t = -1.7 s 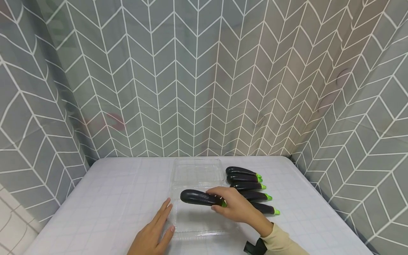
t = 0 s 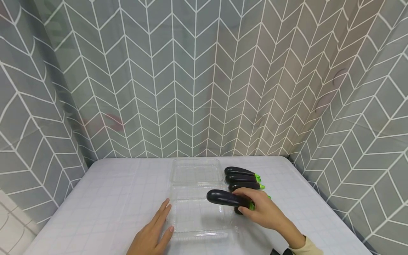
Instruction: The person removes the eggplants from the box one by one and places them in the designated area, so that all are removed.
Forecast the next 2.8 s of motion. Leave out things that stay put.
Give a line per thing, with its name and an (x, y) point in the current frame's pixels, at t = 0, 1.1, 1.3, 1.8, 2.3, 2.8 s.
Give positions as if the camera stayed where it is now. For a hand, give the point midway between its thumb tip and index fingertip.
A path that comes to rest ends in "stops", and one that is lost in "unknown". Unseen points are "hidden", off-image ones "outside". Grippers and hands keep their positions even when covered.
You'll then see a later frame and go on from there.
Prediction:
dark purple eggplant with green stem: (229, 199) (247, 203) (250, 205) (256, 209) (258, 216) (258, 220)
right hand: (235, 203) (253, 209) (256, 209) (262, 213) (265, 219) (264, 223)

